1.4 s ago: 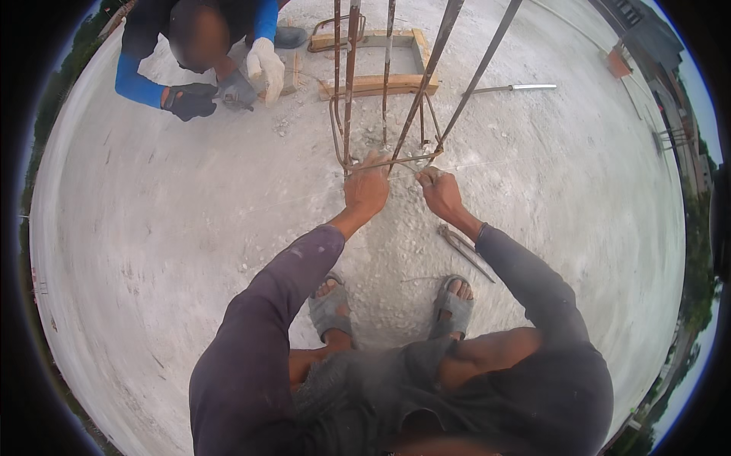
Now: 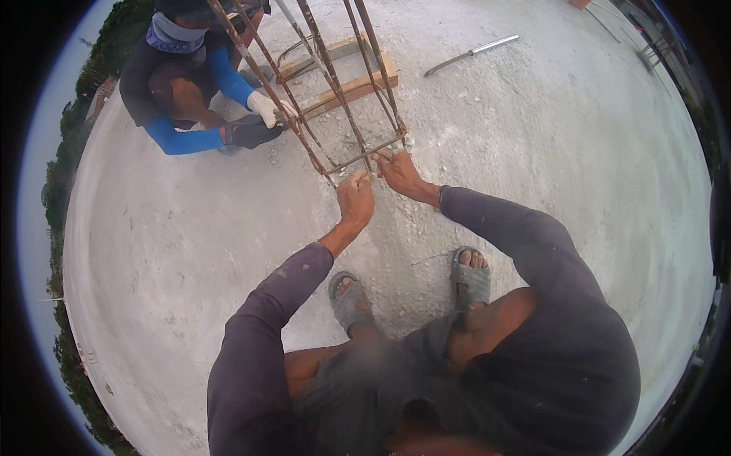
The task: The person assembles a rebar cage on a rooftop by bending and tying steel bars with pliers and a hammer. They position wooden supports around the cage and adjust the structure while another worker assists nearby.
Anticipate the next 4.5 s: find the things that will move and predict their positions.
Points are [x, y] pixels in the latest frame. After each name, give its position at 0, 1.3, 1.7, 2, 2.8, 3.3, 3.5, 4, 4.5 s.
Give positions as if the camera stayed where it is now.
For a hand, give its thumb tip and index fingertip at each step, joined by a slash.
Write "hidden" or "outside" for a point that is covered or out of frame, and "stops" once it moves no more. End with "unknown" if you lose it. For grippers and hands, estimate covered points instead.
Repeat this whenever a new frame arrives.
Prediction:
short thin tie wire: [373, 163] [368, 170] [366, 158] [375, 148] [362, 155] [357, 155] [355, 154] [359, 155] [359, 162]
left hand: [366, 178]/[366, 180] [359, 184]/[361, 185] [371, 166]/[373, 170] [364, 135]/[368, 136] [361, 149]/[365, 140] [346, 148]/[348, 146] [343, 155]/[343, 153] [352, 157]/[353, 158] [353, 153]/[352, 153]
right hand: [375, 157]/[372, 159] [374, 165]/[369, 161] [367, 175]/[363, 169] [367, 163]/[363, 164] [364, 153]/[368, 170] [361, 152]/[362, 160] [361, 155]/[362, 163] [369, 170]/[366, 170] [363, 172]/[356, 177]

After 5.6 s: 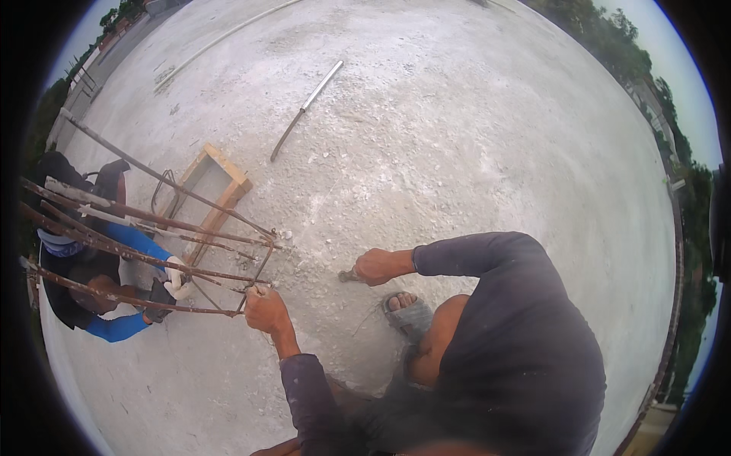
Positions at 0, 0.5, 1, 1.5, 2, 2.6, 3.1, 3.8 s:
long steel tying pliers: [356, 275] [379, 271] [376, 271] [371, 270] [373, 284] [298, 284] [293, 282] [301, 299]
left hand: [257, 287]/[259, 293] [251, 291]/[254, 284] [264, 286]/[263, 284] [268, 287]/[265, 282] [271, 292]/[266, 287] [272, 289]/[269, 284] [274, 288]/[271, 282] [278, 275]/[282, 271]
right hand: [365, 279]/[372, 273] [425, 279]/[420, 263] [414, 277]/[403, 261] [404, 271]/[385, 263] [382, 289]/[375, 292] [318, 293]/[309, 277] [314, 291]/[302, 272] [308, 318]/[312, 314]

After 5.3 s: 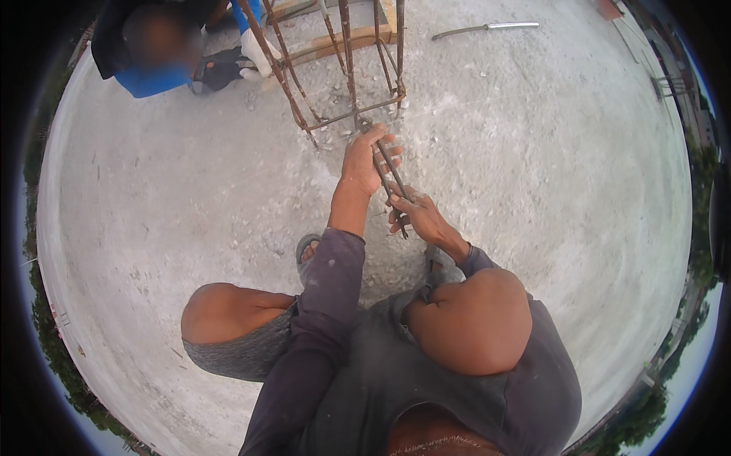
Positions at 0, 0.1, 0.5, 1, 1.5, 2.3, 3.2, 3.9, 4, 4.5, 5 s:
long steel tying pliers: [385, 171] [387, 169] [387, 172] [376, 174] [356, 170] [376, 170] [382, 165] [372, 165] [369, 170] [380, 171] [374, 176]
left hand: [381, 128]/[384, 129] [381, 127]/[383, 128] [382, 130]/[380, 134] [371, 126]/[371, 128] [364, 124]/[365, 127] [376, 124]/[373, 133] [378, 125]/[377, 128] [366, 126]/[376, 134] [370, 123]/[378, 136] [370, 117]/[372, 138] [374, 123]/[365, 136]
right hand: [395, 195]/[386, 198] [399, 192]/[390, 188] [402, 191]/[393, 183] [389, 190]/[375, 191] [368, 182]/[357, 191] [365, 205]/[377, 184] [387, 184]/[385, 199] [381, 181]/[380, 206] [380, 179]/[372, 210] [383, 198]/[392, 178] [377, 193]/[377, 201]

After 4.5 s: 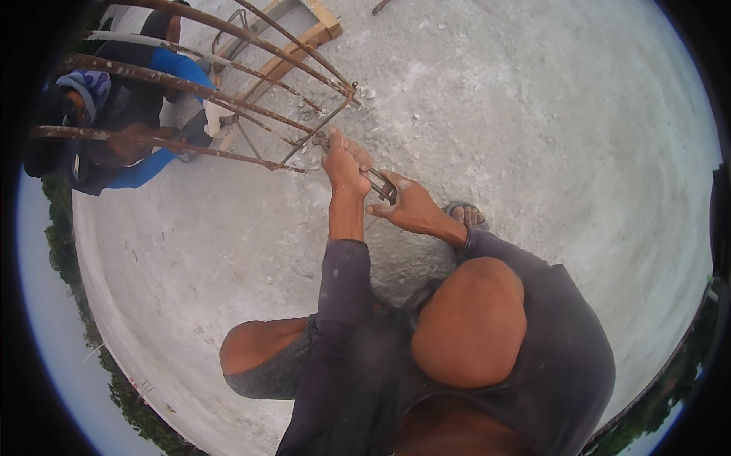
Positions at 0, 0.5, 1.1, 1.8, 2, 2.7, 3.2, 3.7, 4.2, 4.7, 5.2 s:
long steel tying pliers: [368, 173] [367, 178] [367, 176] [364, 188] [391, 201] [454, 179] [460, 175] stops
left hand: [332, 128]/[342, 148] [342, 130]/[342, 143] [333, 129]/[343, 144] [333, 155]/[336, 159] [360, 173]/[367, 181] [371, 193]/[371, 194] [400, 184]/[398, 182] [306, 190]/[285, 181] [285, 189]/[279, 189] [284, 199]/[280, 198] [276, 207]/[271, 193]
right hand: [377, 202]/[381, 176] [370, 197]/[377, 203] [372, 210]/[383, 194] [389, 194]/[381, 204] [408, 222]/[407, 208] [480, 191]/[481, 185] [510, 173]/[512, 166] [483, 108]/[483, 99] [482, 132]/[480, 124] [483, 153]/[480, 146] [473, 91]/[469, 88]

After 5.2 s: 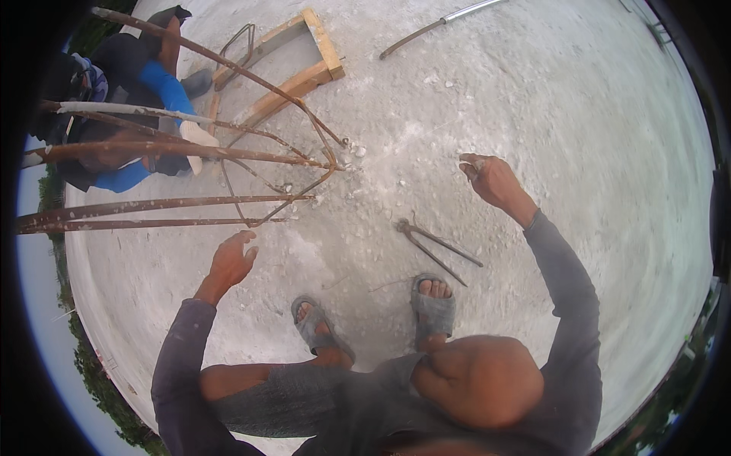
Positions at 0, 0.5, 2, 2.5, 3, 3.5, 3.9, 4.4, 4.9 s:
rebar bender with chrome pipe handle: [443, 21] [439, 20] [409, 164] [404, 203] [418, 210] [415, 216] [414, 215] [408, 227] [403, 238]
left hand: [254, 251]/[251, 235] [245, 318]/[239, 308] [411, 160]/[415, 149] [379, 205]/[397, 193] [390, 194]/[409, 192] [393, 199]/[406, 198] [394, 197]/[405, 198] [373, 201]/[383, 206] [368, 208]/[377, 211]
right hand: [465, 167]/[463, 161] [409, 39]/[407, 37] [390, 212]/[370, 202] [482, 163]/[460, 142] [490, 206]/[503, 198] [483, 218]/[493, 214] [481, 224]/[496, 219] [484, 247]/[503, 240] [485, 268]/[503, 261]

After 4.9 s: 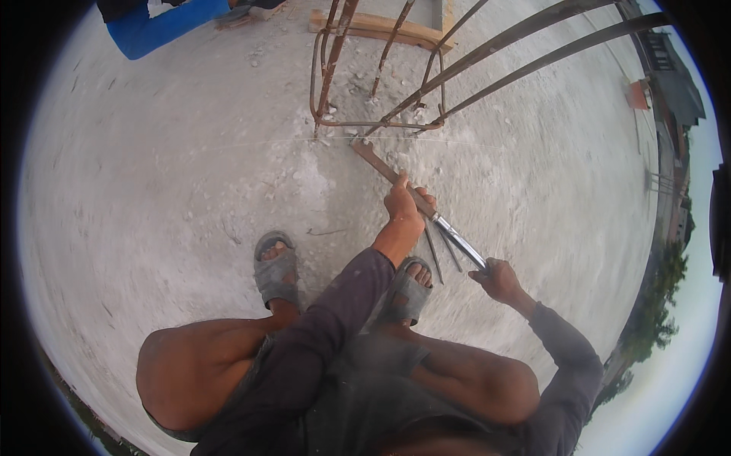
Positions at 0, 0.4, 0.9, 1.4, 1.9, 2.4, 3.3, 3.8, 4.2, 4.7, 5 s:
rebar bender with chrome pipe handle: [436, 218] [439, 212] [438, 221] [434, 219] [428, 222] [446, 226] [439, 217] [388, 240] [409, 243] [412, 242] [423, 241]
thin white string line: [333, 138] [306, 141] [376, 199] [404, 192] [410, 182] [401, 174] [403, 173] [379, 194] [378, 183] [381, 180] [386, 173]
left hand: [398, 175]/[403, 181] [300, 143]/[296, 137] [374, 182]/[384, 181] [382, 179]/[404, 174] [375, 171]/[397, 171] [364, 166]/[386, 164] [370, 163]/[390, 162] [362, 176]/[373, 178] [367, 169]/[378, 171] [367, 165]/[375, 169] [368, 161]/[377, 167]
right hand: [473, 274]/[486, 274] [475, 267]/[489, 267] [469, 283]/[484, 287] [480, 301]/[498, 304] [504, 340]/[521, 321] [531, 351]/[555, 335] [532, 322]/[552, 311] [427, 364]/[441, 346] [458, 412]/[480, 386] [474, 408]/[482, 407] [505, 419]/[518, 418]

